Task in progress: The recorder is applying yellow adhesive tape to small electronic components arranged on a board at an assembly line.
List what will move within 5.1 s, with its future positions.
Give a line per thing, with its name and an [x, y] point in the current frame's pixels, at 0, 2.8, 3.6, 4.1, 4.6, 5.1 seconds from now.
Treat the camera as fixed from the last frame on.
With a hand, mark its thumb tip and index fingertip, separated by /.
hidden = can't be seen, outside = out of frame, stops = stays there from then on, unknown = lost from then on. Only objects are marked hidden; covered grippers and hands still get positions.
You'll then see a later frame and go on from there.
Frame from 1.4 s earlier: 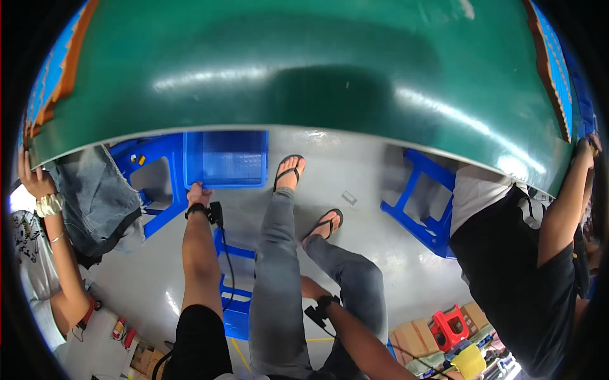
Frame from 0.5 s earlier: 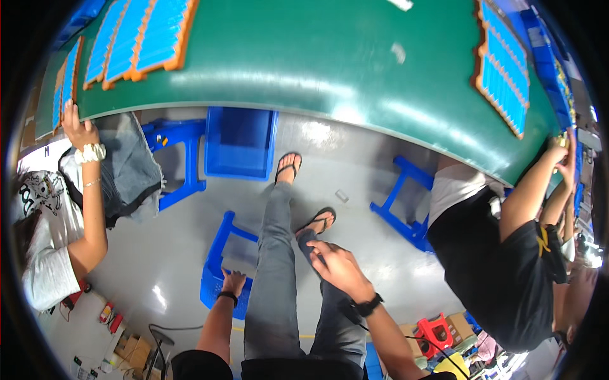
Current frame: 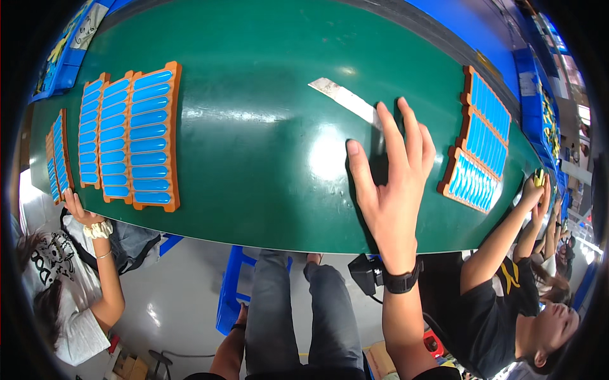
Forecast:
flat metal blade: [344, 100] [338, 121] [341, 139] [354, 133] hidden hidden
left hand: [252, 312]/[251, 305] [157, 189]/[148, 171] [218, 187]/[210, 171] [237, 209]/[231, 200] [249, 214]/[245, 208] [264, 185]/[261, 183]
right hand: [365, 147]/[389, 114] [355, 154]/[372, 145] [353, 157]/[367, 149] [373, 158]/[388, 162] unknown

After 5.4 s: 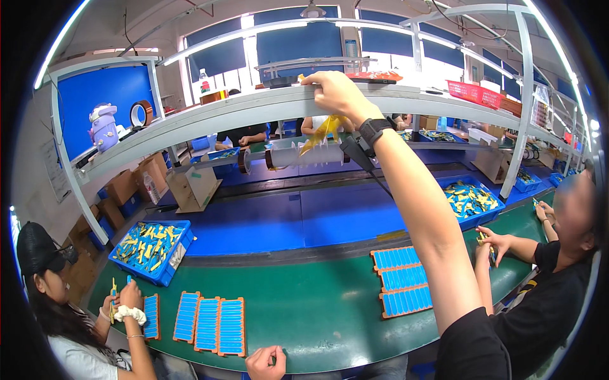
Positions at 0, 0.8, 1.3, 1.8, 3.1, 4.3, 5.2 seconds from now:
orange component tray: [231, 327] [231, 327] [231, 327] [231, 327] [253, 333] [308, 328] [305, 323]
yellow adhesive tape strip: [322, 133] [322, 133] hidden hidden hidden [329, 163] [292, 236]
left hand: [279, 348]/[278, 348] [283, 343]/[282, 346] [279, 348]/[278, 350] [271, 357]/[272, 363] [250, 370]/[257, 311] [303, 350]/[298, 330] [304, 252]/[307, 259]
right hand: [320, 88]/[308, 85] [337, 234]/[325, 223] [373, 353]/[365, 346] [375, 355]/[366, 353] [365, 343]/[356, 338] [336, 161]/[332, 161] [311, 297]/[318, 277]

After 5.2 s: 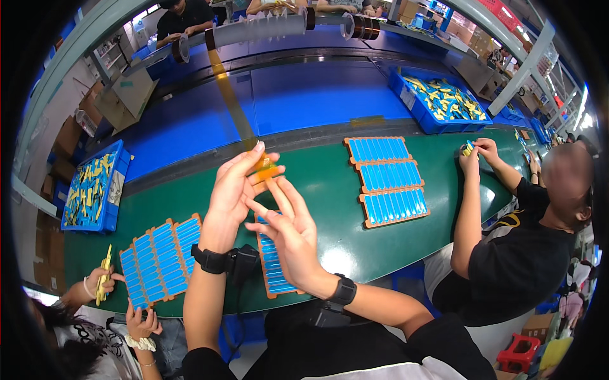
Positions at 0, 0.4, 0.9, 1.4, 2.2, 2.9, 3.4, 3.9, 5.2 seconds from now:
orange component tray: [274, 261] [274, 261] [281, 256] [262, 239] stops
yellow adhesive tape strip: [242, 123] [238, 131] [222, 150] [236, 193] [245, 196] [249, 202] [249, 203] stops
left hand: [260, 144]/[265, 152] [267, 176]/[265, 171] [246, 206]/[240, 201] [275, 273]/[266, 267] [279, 271]/[271, 255] [277, 269]/[268, 257] [277, 271]/[267, 255] [278, 274]/[262, 256] [274, 275]/[274, 271]
right hand: [276, 209]/[282, 176] [309, 168]/[304, 158] [303, 286]/[312, 231] [295, 275]/[282, 227] [252, 218]/[251, 215] [254, 222]/[256, 221] [255, 221]/[258, 220] [256, 221]/[258, 219] [249, 186]/[253, 181]

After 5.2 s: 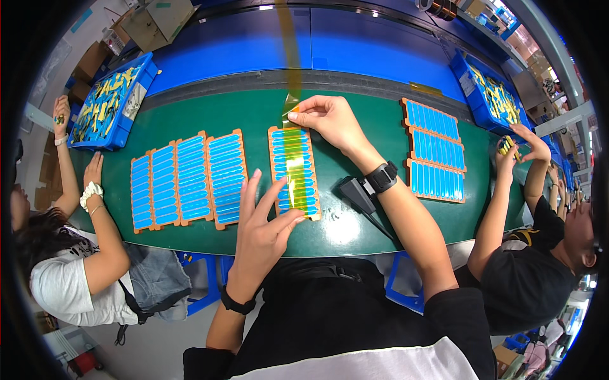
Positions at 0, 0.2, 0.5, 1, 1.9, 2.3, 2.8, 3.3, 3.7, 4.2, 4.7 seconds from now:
orange component tray: [294, 173] [294, 173] [294, 173] [294, 173] [294, 173] [294, 173] [301, 172] [308, 157] [331, 112] [104, 203] [104, 203]
yellow adhesive tape strip: [293, 133] [293, 132] [292, 134] [288, 137] [276, 128] [315, 125] [230, 140] [224, 116] [233, 109] [231, 131] [259, 130]
left hand: [297, 220]/[297, 216] [296, 212]/[296, 208] [295, 192]/[294, 188] [288, 159]/[285, 152] [282, 126]/[282, 121] [318, 111]/[295, 92] [233, 99]/[251, 105] [218, 100]/[231, 110] [224, 99]/[243, 101] [228, 111]/[245, 107] [261, 143]/[274, 144]
right hand: [291, 116]/[295, 114] [290, 117]/[294, 115] [289, 118]/[292, 115] [286, 115]/[288, 115] [286, 115]/[283, 118] [326, 100]/[317, 101] [281, 189]/[282, 148] [296, 217]/[286, 159] [311, 162]/[327, 115] [266, 124]/[262, 90] [435, 210]/[472, 184]

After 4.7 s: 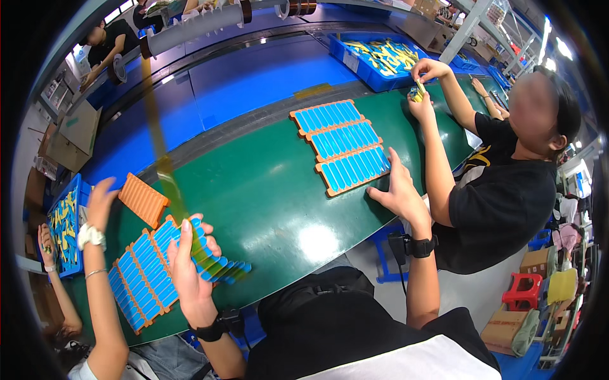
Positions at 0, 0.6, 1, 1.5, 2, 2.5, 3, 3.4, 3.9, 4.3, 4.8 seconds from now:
orange component tray: [355, 170] [265, 196] [233, 194] [223, 245] [226, 247] [228, 246] [227, 245] [220, 250] stops
yellow adhesive tape strip: [179, 211] [177, 255] [202, 253] [216, 243] [209, 247] [209, 243] [208, 239] [198, 248] [194, 257] [201, 253] [215, 244]
left hand: [184, 220]/[197, 215] [221, 330]/[231, 326] [238, 320]/[245, 311] [245, 307]/[259, 302] [238, 312]/[253, 309] unknown
right hand: [371, 191]/[394, 148] [300, 213]/[295, 159] [259, 174]/[222, 146] [237, 220]/[194, 190] [210, 211]/[194, 189] [214, 210]/[196, 188] [209, 210]/[194, 186] [232, 245]/[215, 192] [247, 273]/[215, 196] [252, 272]/[213, 203] [238, 237]/[209, 185]

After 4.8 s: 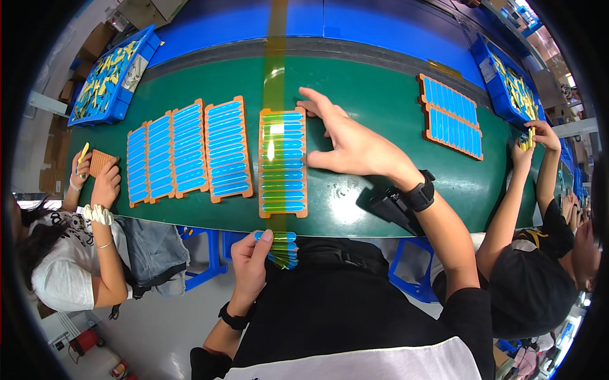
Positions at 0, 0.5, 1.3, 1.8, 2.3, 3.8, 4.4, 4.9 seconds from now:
yellow adhesive tape strip: [274, 152] [280, 163] [278, 162] [279, 156] [276, 151] [273, 138] stops
left hand: [266, 234]/[280, 235] [268, 229]/[284, 229] [268, 227]/[280, 238] [268, 227]/[279, 239] [269, 213]/[285, 221] [261, 207]/[271, 220] stops

